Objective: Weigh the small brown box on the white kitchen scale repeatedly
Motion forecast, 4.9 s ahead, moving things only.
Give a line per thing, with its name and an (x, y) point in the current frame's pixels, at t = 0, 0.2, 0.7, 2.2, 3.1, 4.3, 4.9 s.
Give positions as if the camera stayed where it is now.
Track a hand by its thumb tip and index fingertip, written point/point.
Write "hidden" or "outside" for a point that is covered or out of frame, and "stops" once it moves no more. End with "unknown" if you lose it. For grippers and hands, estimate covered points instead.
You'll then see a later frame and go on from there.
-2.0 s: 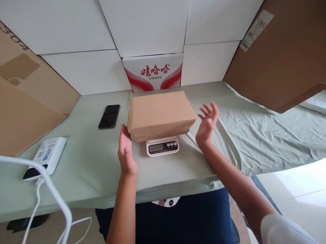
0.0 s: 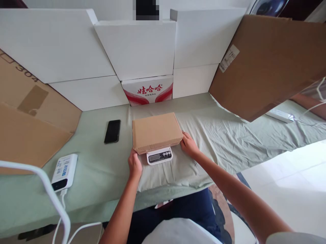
small brown cardboard box: (157, 132) (157, 132) (157, 132) (152, 116) (151, 114) (155, 132) (157, 134)
left hand: (135, 152)/(140, 153) (136, 152)/(140, 152) (131, 150)/(135, 143) (130, 127)/(134, 120) (129, 135)/(134, 130) (133, 154)/(137, 143) (133, 157)/(138, 144)
right hand: (180, 141)/(176, 138) (181, 140)/(177, 138) (182, 140)/(178, 140) (164, 122)/(167, 112) (167, 132)/(172, 115) (174, 138)/(175, 122) (173, 143)/(176, 125)

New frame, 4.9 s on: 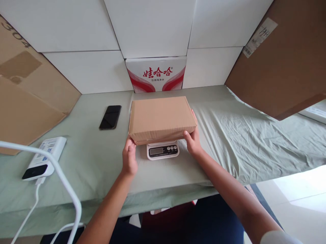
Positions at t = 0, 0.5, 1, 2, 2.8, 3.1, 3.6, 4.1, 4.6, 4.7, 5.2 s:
small brown cardboard box: (162, 119) (162, 119) (160, 101) (158, 101) (158, 95) (159, 104) (161, 119) (160, 119) (160, 119) (160, 119) (161, 102)
left hand: (129, 145)/(137, 132) (129, 145)/(136, 130) (118, 123)/(134, 110) (128, 109)/(132, 103) (133, 115)/(138, 109) (131, 130)/(137, 119) (130, 149)/(138, 133) (129, 148)/(136, 132) (130, 146)/(137, 130) (129, 146)/(135, 130) (127, 126)/(134, 114)
right hand: (184, 131)/(188, 111) (187, 130)/(191, 110) (196, 108)/(187, 92) (182, 103)/(180, 95) (179, 109)/(182, 92) (184, 123)/(187, 103) (187, 134)/(188, 115) (187, 132)/(187, 114) (187, 132)/(187, 114) (189, 131)/(189, 113) (191, 116)/(192, 97)

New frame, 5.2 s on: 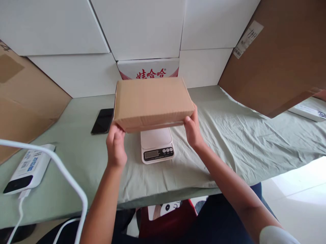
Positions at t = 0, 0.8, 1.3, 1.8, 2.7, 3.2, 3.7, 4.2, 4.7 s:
small brown cardboard box: (153, 104) (150, 103) (150, 103) (150, 103) (153, 116) (154, 121) (154, 121) (152, 114) (149, 99)
left hand: (118, 130)/(127, 117) (125, 113)/(129, 108) (125, 113)/(130, 109) (123, 115)/(131, 110) (121, 145)/(126, 127) (122, 153)/(125, 134) (121, 152)/(124, 134) (110, 142)/(123, 127) (123, 115)/(129, 109)
right hand: (185, 117)/(185, 98) (169, 106)/(172, 97) (170, 106)/(173, 98) (168, 109)/(169, 98) (175, 137)/(182, 114) (176, 137)/(181, 116) (177, 136)/(181, 118) (179, 128)/(182, 110) (164, 111)/(170, 99)

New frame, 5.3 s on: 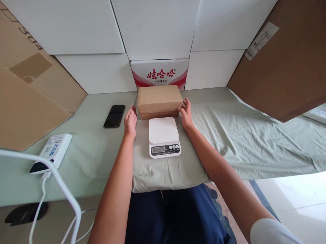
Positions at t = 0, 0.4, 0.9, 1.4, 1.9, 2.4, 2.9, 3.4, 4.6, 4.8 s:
small brown cardboard box: (159, 102) (160, 99) (163, 112) (162, 118) (163, 118) (161, 88) (160, 101) (160, 101) (162, 118) (163, 118)
left hand: (132, 110)/(135, 105) (140, 113)/(142, 107) (140, 142)/(137, 126) (138, 147)/(135, 131) (136, 146)/(133, 129) (133, 115)/(137, 104) (141, 112)/(142, 109) (140, 113)/(141, 109) (141, 146)/(134, 131) (141, 146)/(134, 131)
right hand: (178, 107)/(184, 98) (176, 109)/(177, 100) (187, 130)/(189, 114) (188, 132)/(188, 118) (192, 129)/(194, 114) (185, 101)/(188, 87) (176, 107)/(179, 99) (178, 108)/(180, 98) (187, 132)/(190, 116) (186, 132)/(190, 116)

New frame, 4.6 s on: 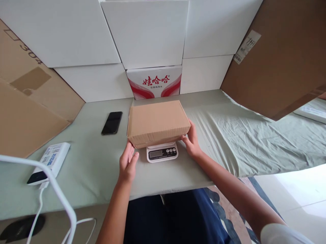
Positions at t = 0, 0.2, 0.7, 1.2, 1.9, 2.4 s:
small brown cardboard box: (158, 123) (158, 123) (158, 122) (158, 104) (156, 106) (158, 103)
left hand: (138, 152)/(131, 137) (138, 151)/(131, 136) (140, 152)/(131, 136) (136, 115)/(140, 111) (132, 116)/(136, 111) (137, 119)/(140, 112)
right hand: (182, 135)/(184, 119) (181, 135)/(184, 120) (183, 132)/(185, 116) (174, 110)/(177, 98) (174, 112)/(177, 102) (174, 114)/(179, 99)

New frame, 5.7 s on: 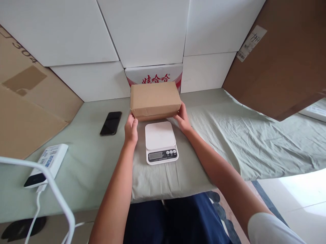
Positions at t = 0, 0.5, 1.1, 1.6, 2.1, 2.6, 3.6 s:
small brown cardboard box: (155, 100) (160, 121) (158, 123) (158, 122) (157, 104) (155, 106) (155, 101)
left hand: (136, 117)/(139, 113) (136, 155)/(134, 138) (133, 152)/(132, 137) (134, 154)/(131, 137) (133, 115)/(135, 112) (119, 117)/(130, 110) unknown
right hand: (173, 114)/(176, 100) (181, 139)/(188, 121) (178, 142)/(185, 122) (182, 144)/(186, 121) (169, 113)/(179, 97) (173, 115)/(178, 101) (172, 119)/(177, 103)

